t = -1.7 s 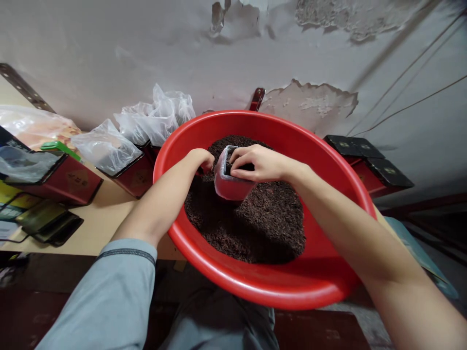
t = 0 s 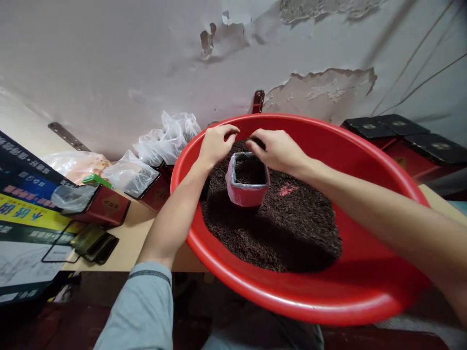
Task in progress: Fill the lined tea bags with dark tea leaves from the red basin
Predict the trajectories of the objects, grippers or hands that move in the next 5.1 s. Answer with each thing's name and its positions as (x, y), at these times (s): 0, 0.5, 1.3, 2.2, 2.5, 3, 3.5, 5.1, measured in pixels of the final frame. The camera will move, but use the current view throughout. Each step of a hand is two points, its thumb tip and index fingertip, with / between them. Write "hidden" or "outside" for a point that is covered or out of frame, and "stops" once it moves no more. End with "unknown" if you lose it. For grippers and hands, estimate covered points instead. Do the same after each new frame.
red square tea tin: (248, 187) (248, 187) (248, 187) (242, 188) (240, 188) (238, 187) (239, 188) (248, 187)
left hand: (232, 137)/(242, 134) (227, 136)/(235, 133) (231, 146)/(238, 143) (242, 146)/(239, 161) (242, 146)/(240, 162) (242, 146)/(240, 160) (242, 146)/(239, 160) (240, 147)/(241, 164)
right hand: (247, 144)/(247, 143) (244, 151)/(237, 152) (248, 161)/(238, 157) (238, 201)/(236, 170) (238, 197)/(234, 170) (238, 193)/(234, 172) (237, 195)/(237, 177) (263, 179)/(273, 171)

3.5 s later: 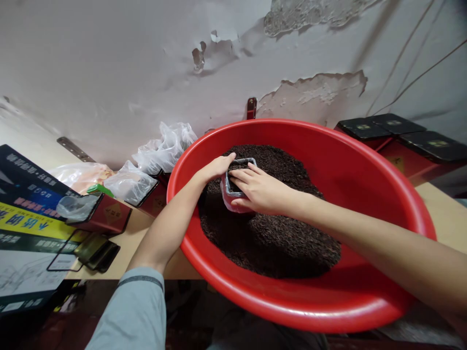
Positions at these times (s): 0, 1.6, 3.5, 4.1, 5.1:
red square tea tin: (233, 193) (242, 192) hidden (240, 194) (244, 204)
clear plastic liner bag: (236, 172) (242, 178) hidden (239, 180) (240, 181)
right hand: (230, 201)/(231, 183) (260, 184)/(271, 175) (247, 170)/(244, 177) (242, 199)/(230, 176) (244, 169)/(249, 172)

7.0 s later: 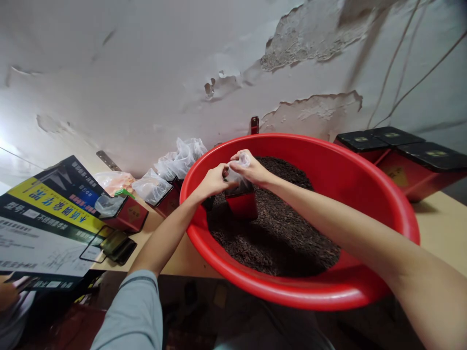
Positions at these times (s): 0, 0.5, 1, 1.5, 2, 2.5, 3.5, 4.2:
red square tea tin: (242, 202) (242, 202) (242, 202) (243, 204) (255, 204) (245, 220) (255, 213) (260, 214)
clear plastic liner bag: (237, 175) (235, 172) (233, 173) (234, 178) (235, 182) (231, 201) (238, 185) (238, 187)
left hand: (232, 185)/(230, 173) (233, 152)/(228, 156) (235, 150)/(237, 147) (238, 202)/(237, 170) (242, 211)/(242, 178) (242, 181)/(256, 164) (249, 212)/(243, 176) (245, 201)/(238, 178)
right hand: (228, 165)/(231, 157) (224, 190)/(231, 146) (223, 182)/(221, 160) (235, 175)/(231, 180) (236, 180)/(234, 180) (228, 194)/(232, 195) (238, 181)/(238, 180) (235, 181)/(237, 180)

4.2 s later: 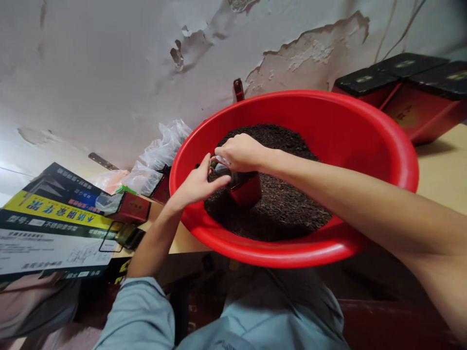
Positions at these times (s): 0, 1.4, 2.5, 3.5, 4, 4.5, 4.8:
red square tea tin: (246, 188) (245, 188) (233, 185) (233, 185) (233, 185) (233, 185) hidden
clear plastic liner bag: (222, 164) (232, 178) (231, 176) (202, 177) (203, 180) (214, 169) hidden
stack of black and gold tin lids: (130, 236) (130, 236) hidden (132, 237) (133, 238) (126, 183) (239, 150)
left hand: (228, 177)/(220, 155) (247, 199)/(227, 153) unknown
right hand: (216, 159)/(220, 157) (208, 158)/(214, 162) (224, 198)/(220, 173) (225, 198)/(194, 188) (227, 198)/(199, 190) (218, 201)/(205, 187) (223, 196)/(222, 189)

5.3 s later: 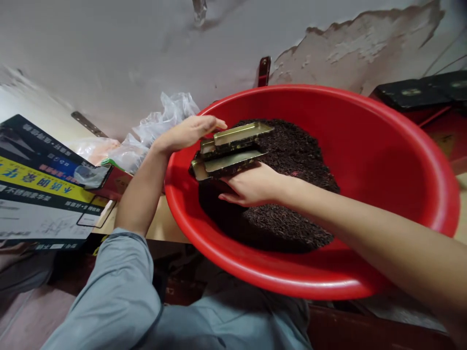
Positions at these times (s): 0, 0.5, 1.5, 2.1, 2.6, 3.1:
red square tea tin: hidden hidden (240, 191) (233, 195) (229, 196) hidden
stack of black and gold tin lids: (232, 151) (227, 161) hidden (277, 174) stops
black tin lid with gold emblem: hidden hidden (214, 163) (235, 174) (233, 173) (219, 165)
left hand: (220, 119)/(222, 130) (199, 160)/(199, 158) (229, 141)/(226, 144) (255, 154)/(249, 161) (237, 140)/(236, 153) (273, 191)/(273, 161)
right hand: (221, 194)/(216, 176) (221, 194)/(220, 181) (234, 192)/(233, 152) (229, 193)/(256, 136) (232, 188)/(248, 152) (233, 193)/(238, 155)

